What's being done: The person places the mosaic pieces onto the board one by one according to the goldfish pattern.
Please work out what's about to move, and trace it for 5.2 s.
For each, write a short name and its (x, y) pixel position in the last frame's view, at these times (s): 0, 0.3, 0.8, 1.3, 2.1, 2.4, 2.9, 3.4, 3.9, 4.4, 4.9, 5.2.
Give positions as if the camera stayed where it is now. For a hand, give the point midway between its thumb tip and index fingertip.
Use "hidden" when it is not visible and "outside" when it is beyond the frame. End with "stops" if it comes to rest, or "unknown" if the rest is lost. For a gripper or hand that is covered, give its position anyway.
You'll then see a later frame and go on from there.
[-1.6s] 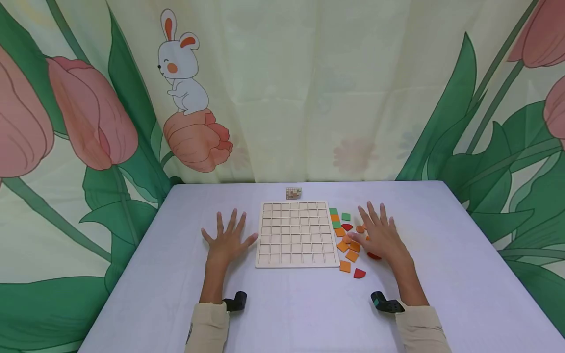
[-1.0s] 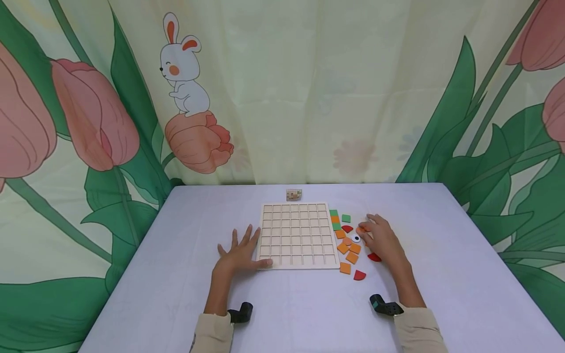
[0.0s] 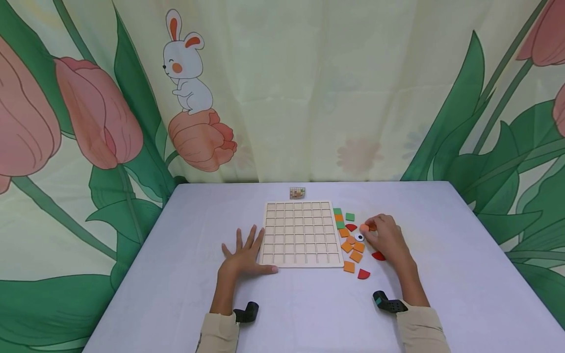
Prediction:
round orange mosaic piece: (364, 227) (362, 226) (342, 226) (317, 230) (287, 232) (282, 230) (274, 225) (272, 221) stops
right hand: (368, 230) (365, 228) (345, 228) (320, 232) (289, 234) (283, 231) (276, 225) stops

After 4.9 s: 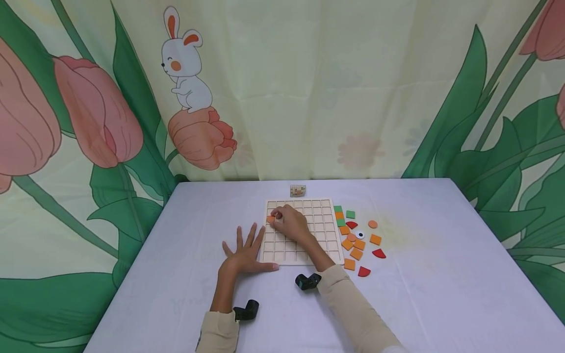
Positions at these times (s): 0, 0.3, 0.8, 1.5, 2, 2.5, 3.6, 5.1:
round orange mosaic piece: (373, 224) (373, 224) (373, 224) (373, 224) (373, 224) (373, 224) (372, 224) (301, 231)
right hand: (274, 220) (275, 220) (285, 218) (334, 215) (363, 217) (374, 223) (375, 225) (303, 232)

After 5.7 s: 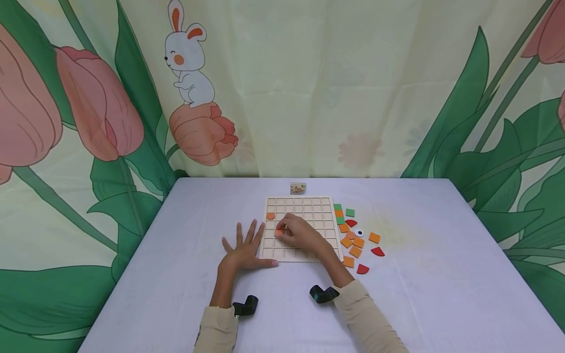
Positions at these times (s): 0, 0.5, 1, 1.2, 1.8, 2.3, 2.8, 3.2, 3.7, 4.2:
right hand: (280, 234) (273, 234) (271, 233) (271, 233) (271, 233) (273, 233) (290, 230) (312, 228) (339, 231) (352, 235)

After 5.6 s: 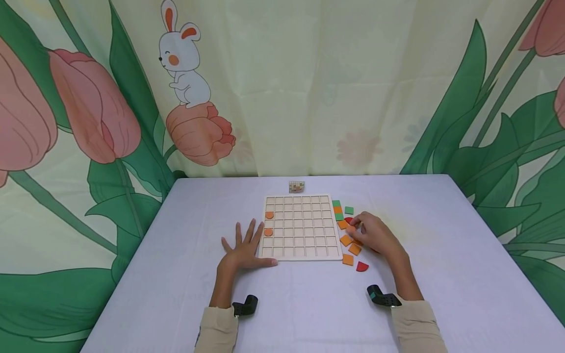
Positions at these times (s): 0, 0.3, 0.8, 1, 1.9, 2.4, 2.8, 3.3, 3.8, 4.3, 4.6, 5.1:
round orange mosaic piece: (350, 229) (345, 230) (327, 234) (318, 236) (286, 240) (278, 239) stops
right hand: (353, 230) (347, 231) (329, 235) (319, 238) (287, 241) (280, 240) (279, 242) (279, 243) (282, 242) (294, 235) (312, 227) (345, 220)

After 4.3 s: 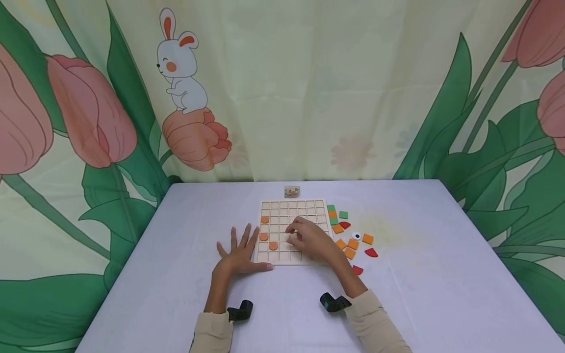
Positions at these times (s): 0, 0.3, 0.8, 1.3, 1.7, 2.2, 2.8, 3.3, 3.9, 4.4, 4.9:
red quarter-circle mosaic piece: (344, 225) (344, 225) (345, 224) (345, 224) (345, 224) (346, 224) (346, 224) (340, 221) (317, 222) (300, 225) (292, 225)
right hand: (289, 239) (308, 231) (340, 223) (347, 225) (348, 225) (349, 225) (350, 227) (344, 222) (319, 223) (303, 226) (294, 226)

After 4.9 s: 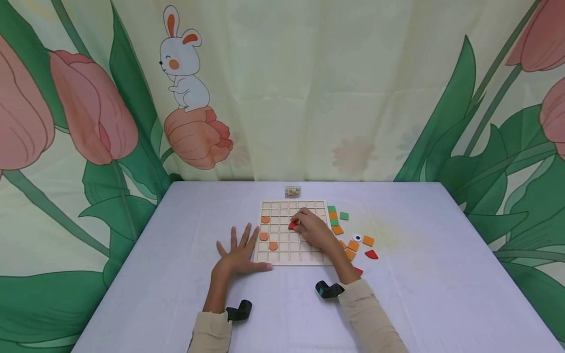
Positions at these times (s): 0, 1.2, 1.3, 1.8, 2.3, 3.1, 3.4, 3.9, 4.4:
right hand: (295, 226) (287, 219) (287, 219) (288, 219) (288, 219) (303, 217) (318, 218) (335, 220) (337, 227)

